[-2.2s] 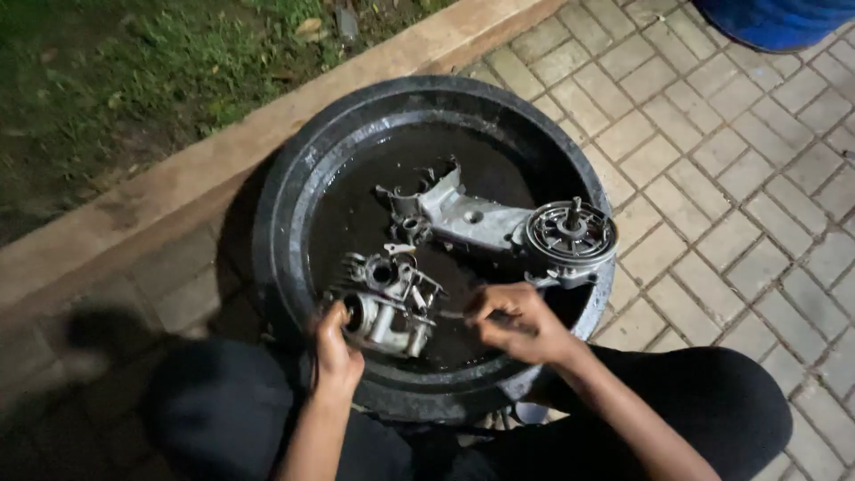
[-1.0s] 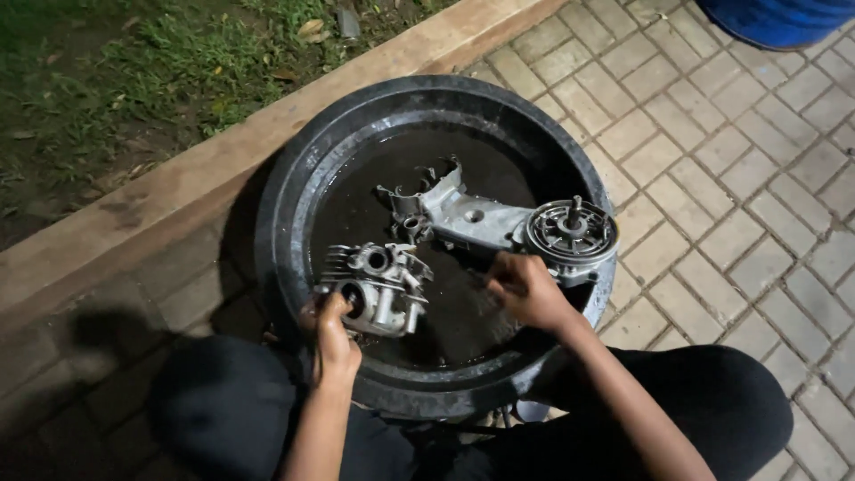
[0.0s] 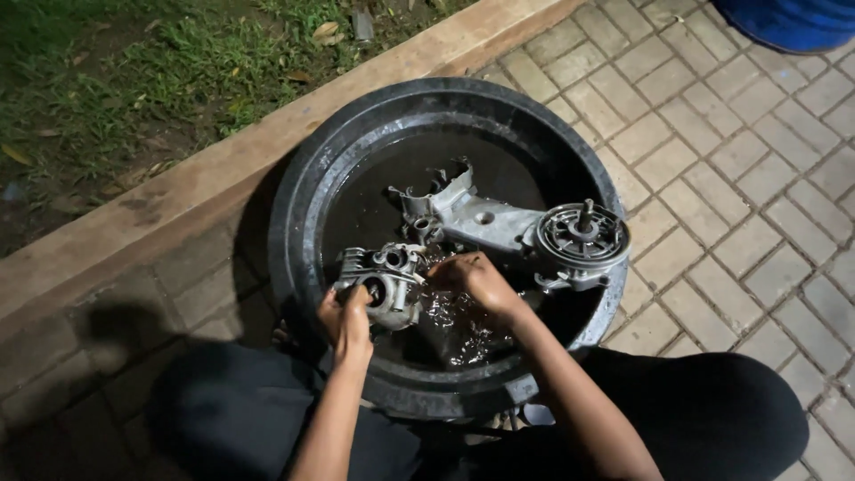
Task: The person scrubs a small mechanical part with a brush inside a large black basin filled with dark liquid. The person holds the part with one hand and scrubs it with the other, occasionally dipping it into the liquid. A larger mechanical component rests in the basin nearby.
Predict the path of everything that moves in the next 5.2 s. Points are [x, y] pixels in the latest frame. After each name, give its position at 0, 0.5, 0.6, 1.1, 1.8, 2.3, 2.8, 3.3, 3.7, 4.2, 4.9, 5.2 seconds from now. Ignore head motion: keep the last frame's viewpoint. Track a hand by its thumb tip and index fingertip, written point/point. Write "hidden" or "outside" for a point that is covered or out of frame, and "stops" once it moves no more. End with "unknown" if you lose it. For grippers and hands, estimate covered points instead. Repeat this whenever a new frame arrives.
small metal cylinder head: [383, 285] [383, 282] [380, 284] [388, 285] [394, 291] [398, 296] [402, 294] [402, 300] [400, 303] [391, 303] [405, 312] [432, 323]
thin cleaning brush: [487, 291] [481, 293] [469, 277] [484, 284] [467, 302] [480, 305] [483, 306] [478, 319] [522, 315] [522, 288] [508, 285] [487, 291]
left hand: [367, 292]/[357, 287] [359, 295]/[353, 287] [360, 295]/[353, 288] [361, 298]/[354, 291] [364, 298]/[358, 289] [368, 300]/[363, 291] [363, 306]/[361, 299] [367, 309]/[363, 309] [363, 312]/[358, 307] [341, 300]/[348, 300] [348, 309]/[368, 290] [368, 312]/[386, 295]
right hand: [448, 268]/[426, 277] [477, 283]/[475, 286] [465, 268]/[450, 268] [493, 250]/[484, 278] [451, 302]/[453, 308] [457, 305]/[465, 310] [457, 297]/[462, 304] [448, 313]/[459, 323] [484, 307]/[492, 309] [502, 280]/[500, 280] [487, 272]/[475, 277] [476, 277]/[458, 279]

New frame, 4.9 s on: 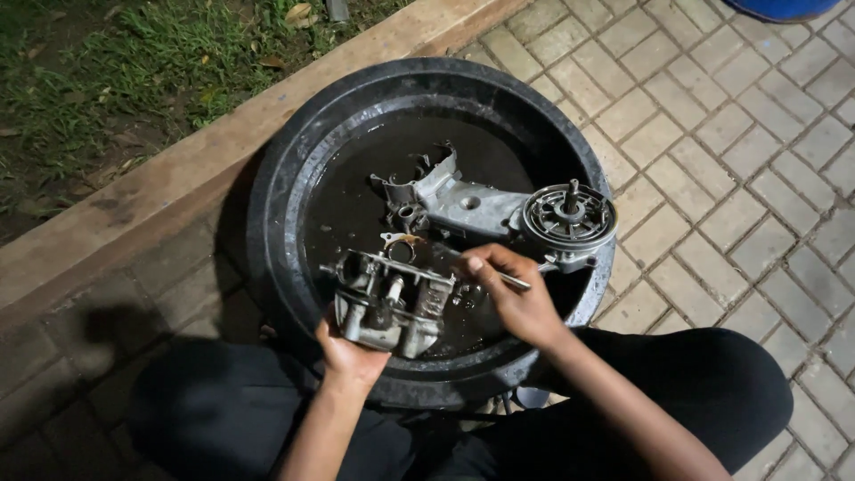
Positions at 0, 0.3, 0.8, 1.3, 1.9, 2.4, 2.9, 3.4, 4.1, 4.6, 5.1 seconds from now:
small metal cylinder head: [390, 303] [417, 313] [426, 311] [436, 298] [439, 288] [402, 249] [386, 248] [382, 254] [383, 260] [432, 283] [421, 278]
thin cleaning brush: [492, 271] [471, 279] [487, 282] [477, 268] [474, 231] [473, 274] [472, 330] [469, 323] [464, 329] [495, 297] [465, 288]
left hand: [330, 303]/[351, 282] [351, 305]/[370, 287] [362, 307]/[382, 294] [381, 308]/[406, 292] [403, 330]/[435, 307] [394, 328]/[409, 279] [374, 323]/[409, 303] [372, 329]/[409, 305] [385, 319]/[403, 305] [418, 314]/[438, 303] [410, 307]/[421, 304]
right hand: [470, 258]/[457, 264] [459, 264]/[441, 267] [470, 268]/[449, 264] [474, 256]/[451, 252] [456, 230]/[430, 233] [537, 255]/[518, 261] [462, 321]/[457, 320] [448, 312]/[440, 315] [441, 317]/[440, 328] [462, 284]/[459, 261] [437, 282]/[447, 272]

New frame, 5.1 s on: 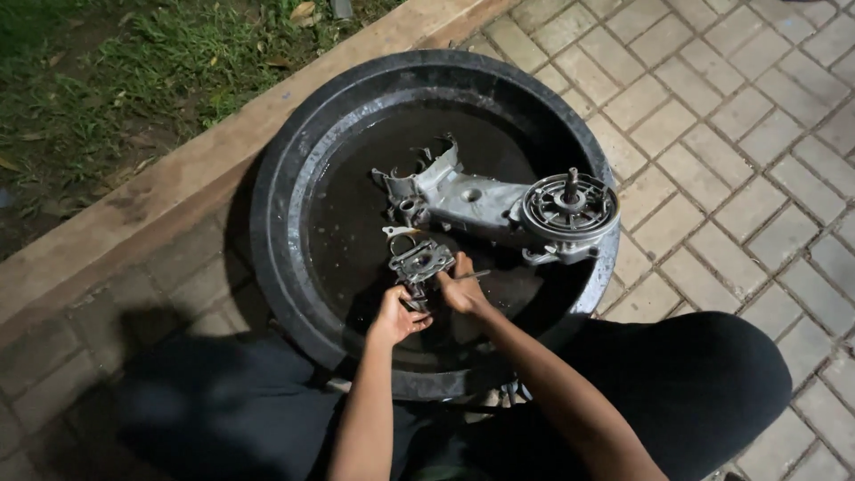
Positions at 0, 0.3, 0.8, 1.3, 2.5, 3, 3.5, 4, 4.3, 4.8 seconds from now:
small metal cylinder head: [421, 267] [405, 255] [389, 243] [398, 240] [404, 251] [407, 253] [404, 254] [401, 245] [395, 235] [400, 245]
thin cleaning brush: [465, 277] [445, 253] [428, 233] [429, 250] hidden hidden hidden hidden hidden hidden
left hand: [410, 296]/[422, 294] [403, 287]/[419, 287] [401, 273]/[388, 274] [400, 268]/[382, 229] [386, 255]/[386, 242] [403, 269]/[386, 247] [399, 267]/[386, 246] [392, 257]/[384, 246] [395, 250]/[377, 234] [379, 260]/[384, 245]
right hand: [436, 271]/[447, 261] [413, 256]/[435, 237] [395, 237]/[417, 224] [396, 243]/[418, 223] [400, 291]/[400, 284] [401, 291]/[408, 290] [406, 299]/[405, 290] [402, 281]/[408, 280] [407, 260]/[407, 263] [406, 272]/[407, 276]

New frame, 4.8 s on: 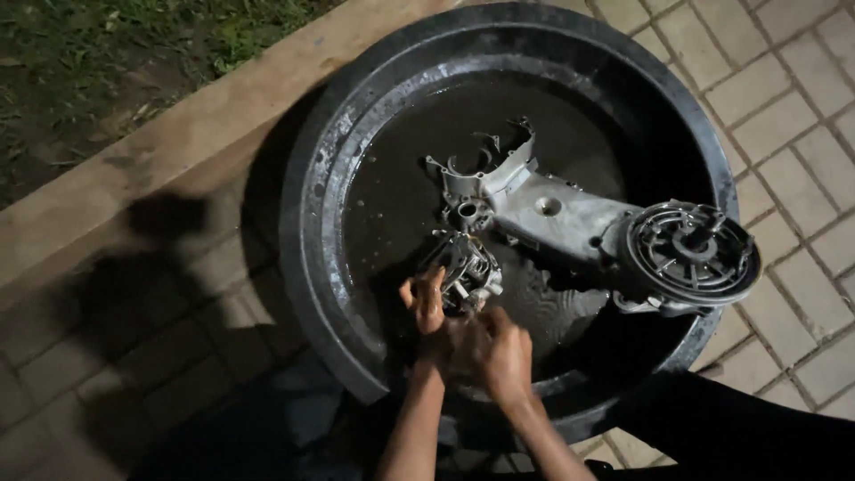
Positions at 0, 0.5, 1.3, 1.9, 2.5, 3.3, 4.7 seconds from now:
left hand: [437, 291]/[442, 270] [431, 291]/[446, 274] [467, 297]/[442, 271] [464, 289]/[441, 273] [450, 281]/[444, 269] [484, 300]/[442, 269] [478, 306]/[445, 277]
right hand: [476, 325]/[476, 326] [468, 330]/[472, 322] [459, 328]/[476, 306] [470, 319]/[472, 313] [472, 320]/[470, 317] [476, 333]/[477, 333] [474, 316]/[478, 317]

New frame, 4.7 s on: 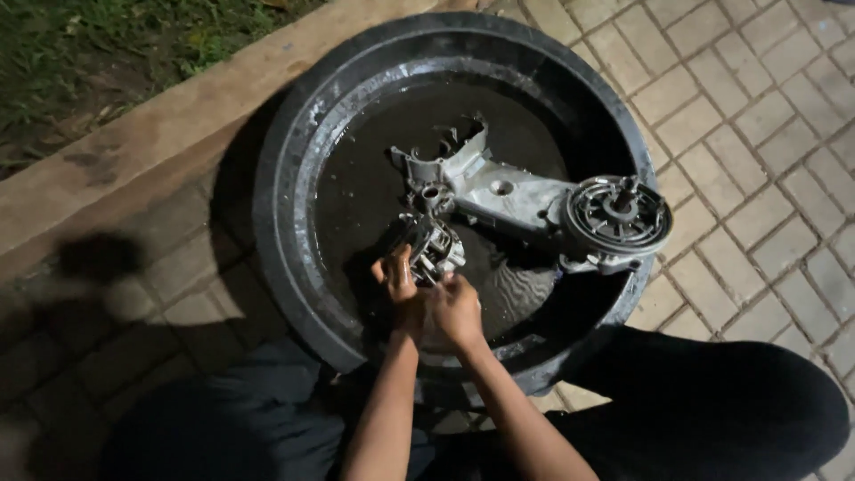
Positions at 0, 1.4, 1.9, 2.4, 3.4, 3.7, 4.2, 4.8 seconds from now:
thin cleaning brush: hidden hidden hidden hidden [457, 300] [444, 303] [442, 294] [440, 285]
left hand: [441, 274]/[409, 249] [443, 274]/[408, 251] [453, 275]/[410, 247] [445, 273]/[410, 248] [456, 283]/[414, 247] [456, 276]/[412, 247] [426, 264]/[411, 250] [454, 270]/[407, 239]
right hand: [438, 286]/[442, 288] [437, 289]/[429, 293] [492, 301]/[484, 310] [474, 267]/[468, 275] [461, 308]/[462, 319] [446, 316]/[443, 301] [435, 297]/[438, 278] [451, 291]/[435, 295]

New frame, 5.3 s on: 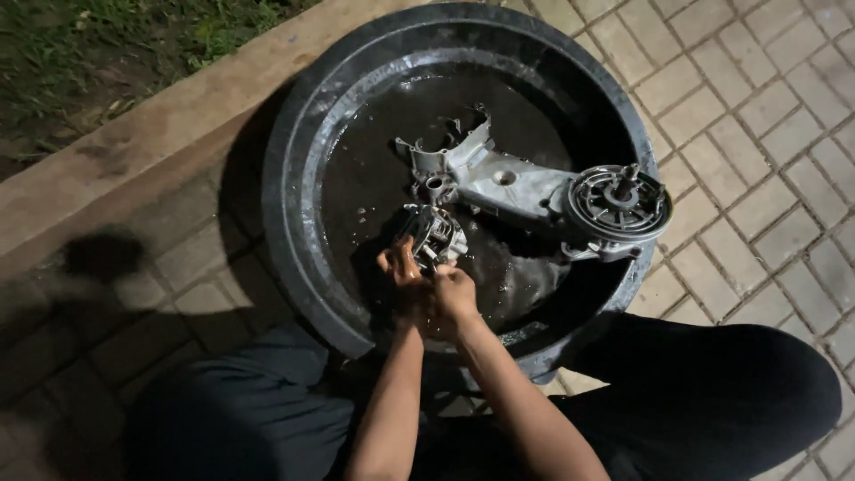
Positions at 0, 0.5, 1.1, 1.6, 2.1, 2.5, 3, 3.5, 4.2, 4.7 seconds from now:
thin cleaning brush: [434, 281] hidden hidden hidden hidden hidden hidden hidden [430, 316] [427, 322]
left hand: [449, 268]/[411, 238] [436, 256]/[410, 238] [433, 249]/[408, 240] [411, 254]/[409, 242] [421, 254]/[409, 242] [413, 248]/[409, 242] [433, 257]/[407, 242] stops
right hand: [432, 269]/[431, 280] [434, 287]/[437, 276] [436, 264]/[432, 283] [433, 277]/[435, 276] [442, 266]/[436, 284] [431, 287]/[441, 276] [433, 273]/[439, 276] [434, 272]/[438, 272] [434, 288]/[442, 268] [437, 285]/[432, 271]

